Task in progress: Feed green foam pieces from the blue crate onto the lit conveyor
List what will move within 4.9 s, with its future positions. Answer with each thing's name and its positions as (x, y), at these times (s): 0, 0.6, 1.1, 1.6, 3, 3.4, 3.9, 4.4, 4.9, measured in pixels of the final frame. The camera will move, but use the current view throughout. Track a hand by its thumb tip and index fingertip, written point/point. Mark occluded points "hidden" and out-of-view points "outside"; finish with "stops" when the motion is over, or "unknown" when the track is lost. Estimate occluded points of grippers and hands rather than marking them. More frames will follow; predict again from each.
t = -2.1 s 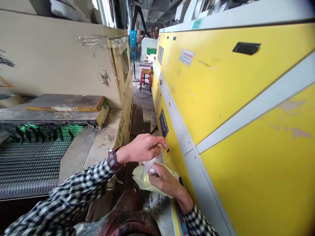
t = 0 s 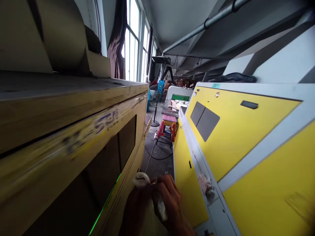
clear plastic bag of yellow-green foam pieces: (152, 216) (172, 131) (168, 119) (173, 110) (170, 104) (172, 104) (169, 106) stops
right hand: (157, 191)/(153, 192) (182, 126)/(180, 125) (184, 119)/(184, 121) (174, 110)/(174, 110) (176, 101)/(175, 102) (172, 105)/(172, 105) (172, 103)/(171, 105) (171, 105)/(171, 105) (173, 107)/(173, 107)

